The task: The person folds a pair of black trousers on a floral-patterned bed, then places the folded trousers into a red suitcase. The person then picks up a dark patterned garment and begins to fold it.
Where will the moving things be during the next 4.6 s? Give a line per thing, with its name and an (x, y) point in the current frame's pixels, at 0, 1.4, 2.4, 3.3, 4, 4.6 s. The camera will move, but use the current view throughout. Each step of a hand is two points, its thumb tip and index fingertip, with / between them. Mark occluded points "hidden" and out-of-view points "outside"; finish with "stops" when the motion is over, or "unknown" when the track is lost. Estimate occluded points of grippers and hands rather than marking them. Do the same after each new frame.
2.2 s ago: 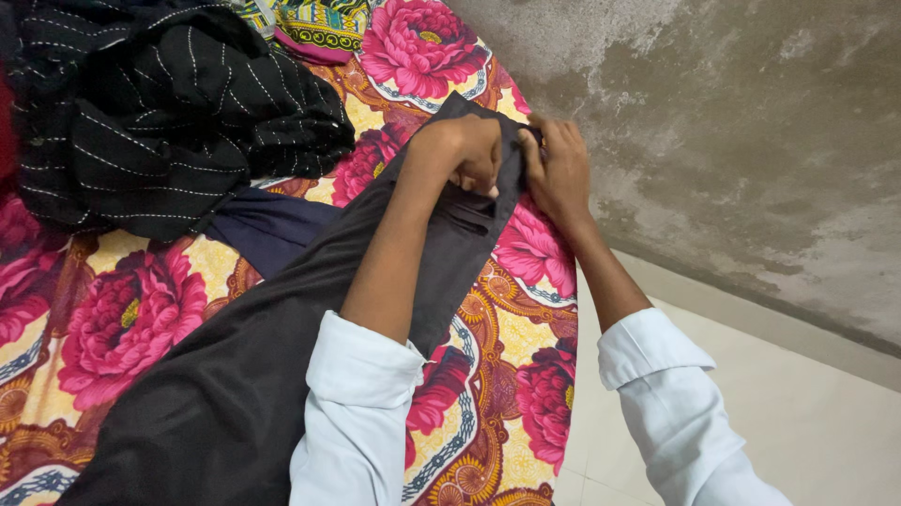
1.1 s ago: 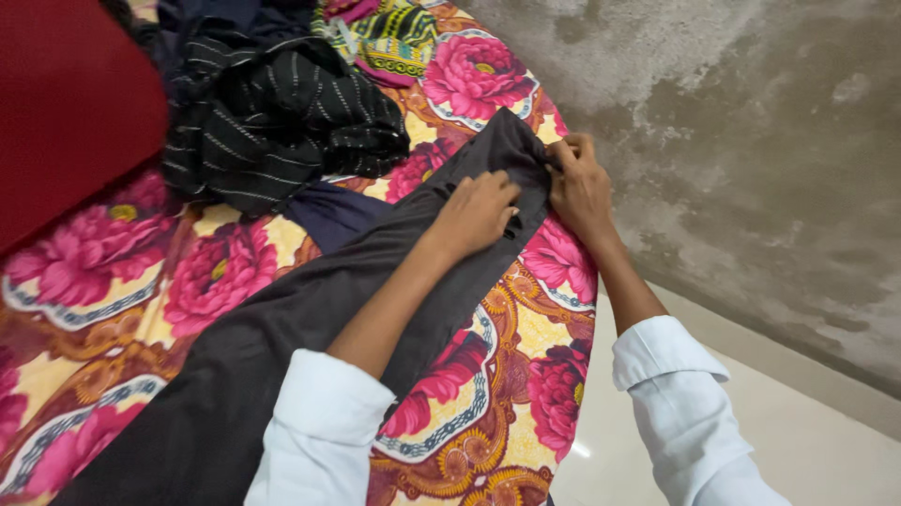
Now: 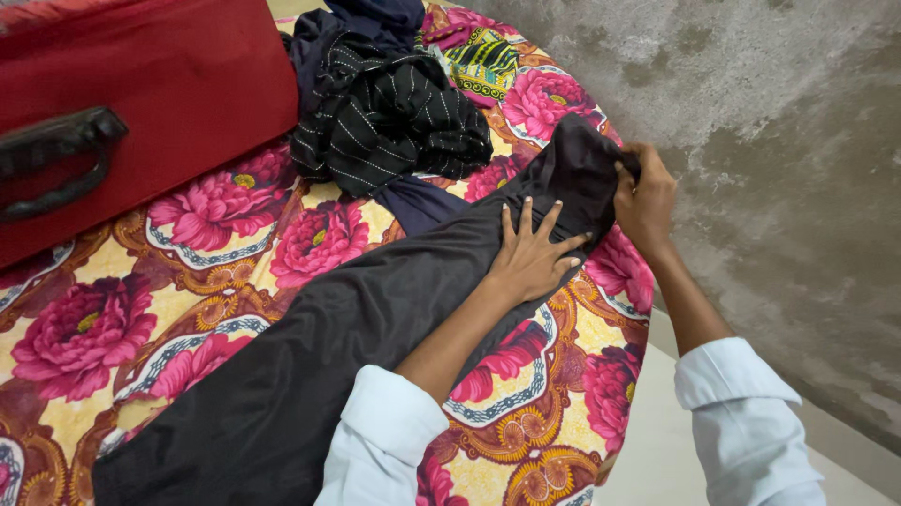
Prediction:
black trousers: (366, 316) (320, 342) (327, 342) (313, 354) stops
left hand: (577, 262)/(588, 234) (467, 185)/(465, 175) (506, 205)/(517, 188) (521, 236)/(516, 202) (518, 229)/(508, 199) (516, 235)/(512, 205)
right hand: (624, 164)/(628, 149) (583, 248)/(569, 235) (554, 255)/(543, 236) (498, 325)/(484, 313) (479, 364)/(464, 346) (509, 280)/(514, 257)

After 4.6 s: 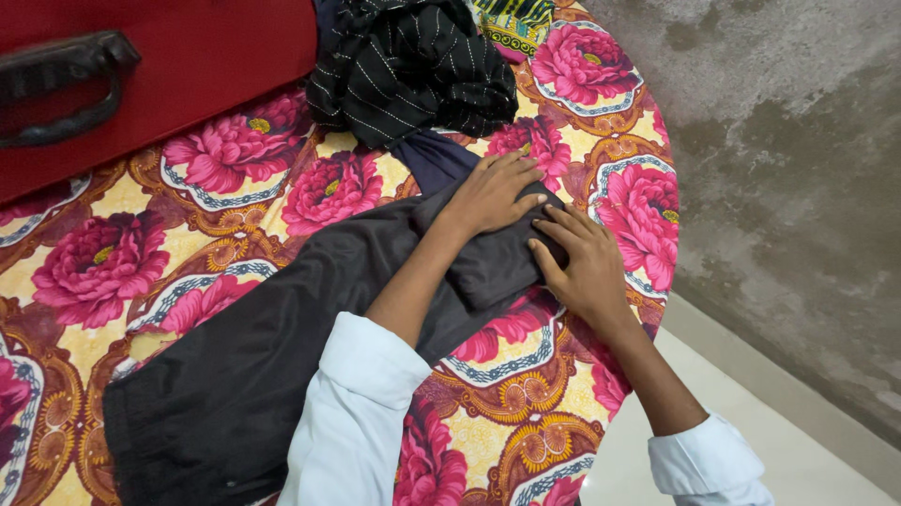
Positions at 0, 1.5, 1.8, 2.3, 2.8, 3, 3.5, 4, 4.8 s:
black trousers: (324, 302) (339, 319) (349, 334) (279, 389) (205, 394) (209, 389) (206, 393) (217, 403) (238, 394)
left hand: (541, 200)/(540, 169) (482, 180)/(494, 163) (456, 179)/(470, 162) (272, 228)/(289, 209) (80, 371)/(90, 345) (60, 410)/(64, 390) (54, 401)/(67, 379) (183, 494)/(173, 473) outside
right hand: (532, 245)/(538, 221) (538, 249)/(578, 197) (523, 254)/(560, 207) (370, 325)/(383, 301) (235, 456)/(170, 436) (207, 490)/(133, 469) outside/(120, 499) (381, 396)/(368, 377) (419, 422)/(397, 417)

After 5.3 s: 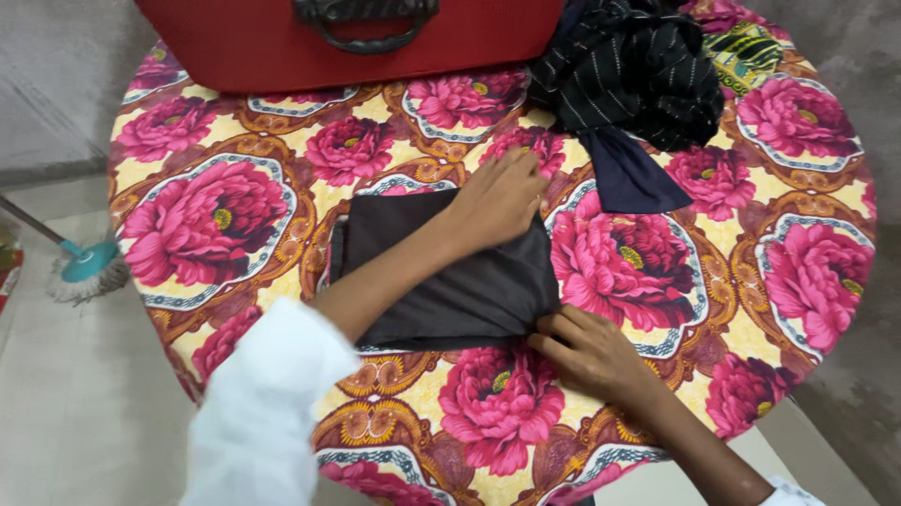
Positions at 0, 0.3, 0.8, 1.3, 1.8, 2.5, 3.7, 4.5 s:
black trousers: (450, 274) (452, 271) (457, 271) (456, 267) (454, 272) (459, 265) (449, 265) (426, 264)
left hand: (541, 207)/(540, 190) (531, 187)/(526, 180) (521, 165)/(519, 153) (537, 167)/(529, 165) (513, 171)/(525, 149) (512, 183)/(512, 166) (472, 180)/(469, 171) (511, 281)/(502, 226)
right hand: (552, 369)/(533, 341) (553, 372)/(533, 341) (554, 371)/(544, 353) (546, 364)/(537, 349) (568, 234)/(562, 221) (533, 175)/(536, 168) (481, 214)/(487, 174) (469, 241)/(467, 190)

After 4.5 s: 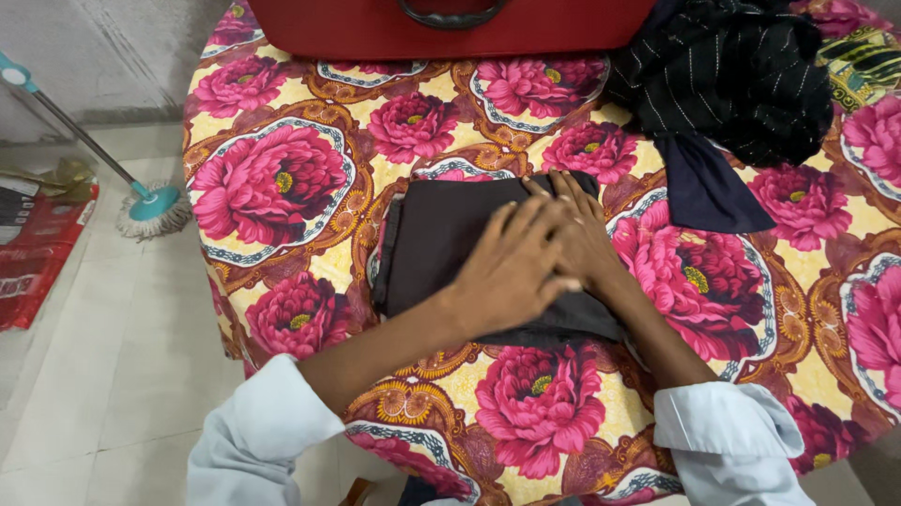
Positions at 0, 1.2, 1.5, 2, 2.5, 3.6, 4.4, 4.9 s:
black trousers: (479, 253) (496, 252) (494, 252) (494, 251) (495, 252) (493, 255) (510, 240) (503, 218)
left hand: (569, 286)/(569, 228) (428, 239)/(389, 190) (420, 231)/(362, 175) (425, 235)/(380, 180) (427, 238)/(387, 189) (420, 254)/(380, 205) (445, 233)/(417, 169) (429, 200)/(395, 131)
right hand: (527, 237)/(532, 184) (578, 201)/(608, 191) (567, 226)/(604, 191) (566, 242)/(587, 186) (565, 242)/(582, 187) (554, 238)/(578, 182) (566, 242)/(583, 156) (562, 215)/(574, 134)

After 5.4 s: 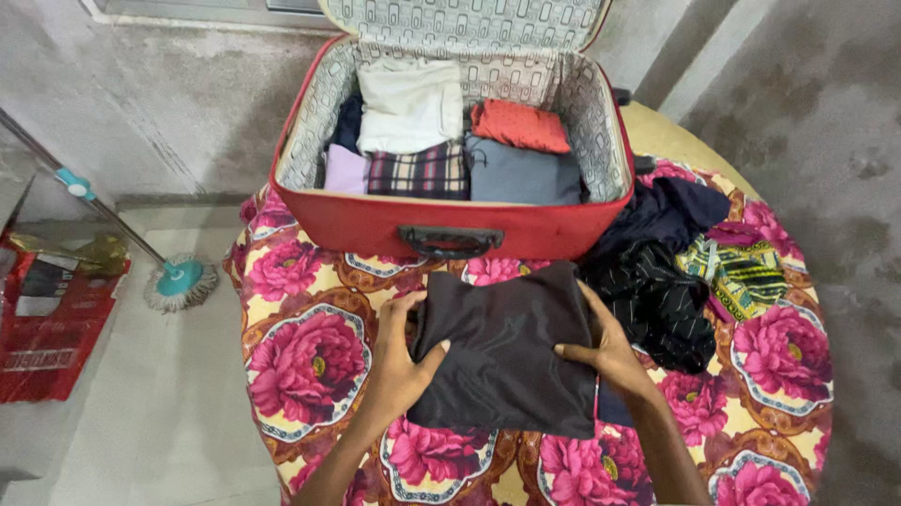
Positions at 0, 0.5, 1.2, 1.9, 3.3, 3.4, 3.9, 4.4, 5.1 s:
black trousers: (504, 349) (501, 173) (413, 130) (419, 163) stops
black garment with white dotted stripes: (655, 302) (655, 302) (655, 302) (655, 302) (675, 290) (671, 293) (658, 324) (660, 362) (671, 393)
left hand: (443, 345)/(420, 295) (435, 167)/(412, 122) (360, 120)/(350, 86) (361, 140)/(357, 100) (645, 304)/(674, 274) (637, 313)/(667, 284) (630, 352)/(652, 317) (632, 376)/(645, 350) (628, 407)/(635, 386)
right hand: (557, 353)/(572, 281) (559, 177)/(574, 108) (456, 126)/(475, 77) (470, 149)/(486, 106) (676, 302)/(699, 266) (669, 312)/(692, 277) (652, 351)/(673, 320) (656, 383)/(675, 364) (651, 427)/(667, 406)

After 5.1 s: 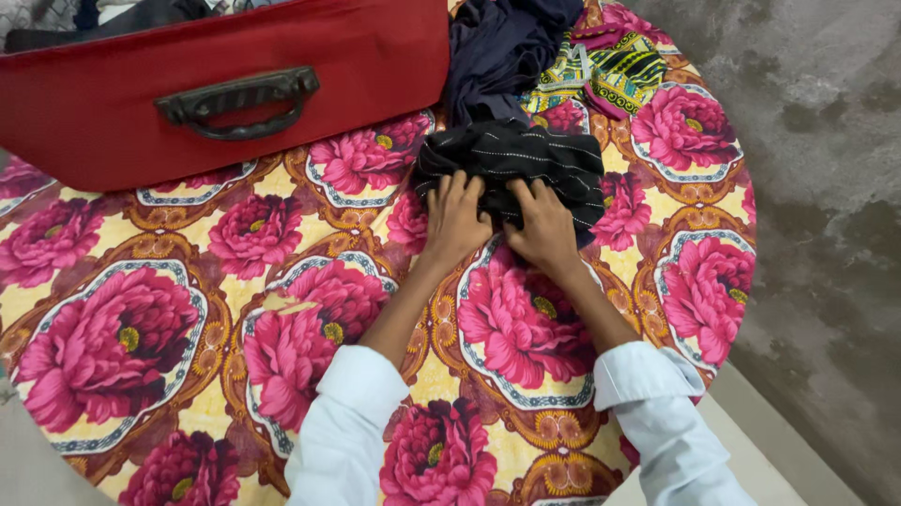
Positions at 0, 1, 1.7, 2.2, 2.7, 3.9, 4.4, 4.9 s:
black garment with white dotted stripes: (510, 169) (478, 187) (474, 189) (480, 198) (464, 198) (456, 205) stops
left hand: (481, 214)/(477, 186) (446, 216)/(458, 197) (468, 205)/(443, 157) (457, 209)/(455, 187) (456, 209)/(463, 191) (398, 191)/(390, 165) (450, 191)/(439, 172) (457, 198)/(459, 179)
right hand: (507, 220)/(511, 185) (523, 216)/(550, 175) (510, 248)/(491, 229) (551, 206)/(590, 180) (535, 233)/(529, 207) (493, 246)/(492, 231) (488, 256)/(487, 242) (483, 253)/(510, 201)

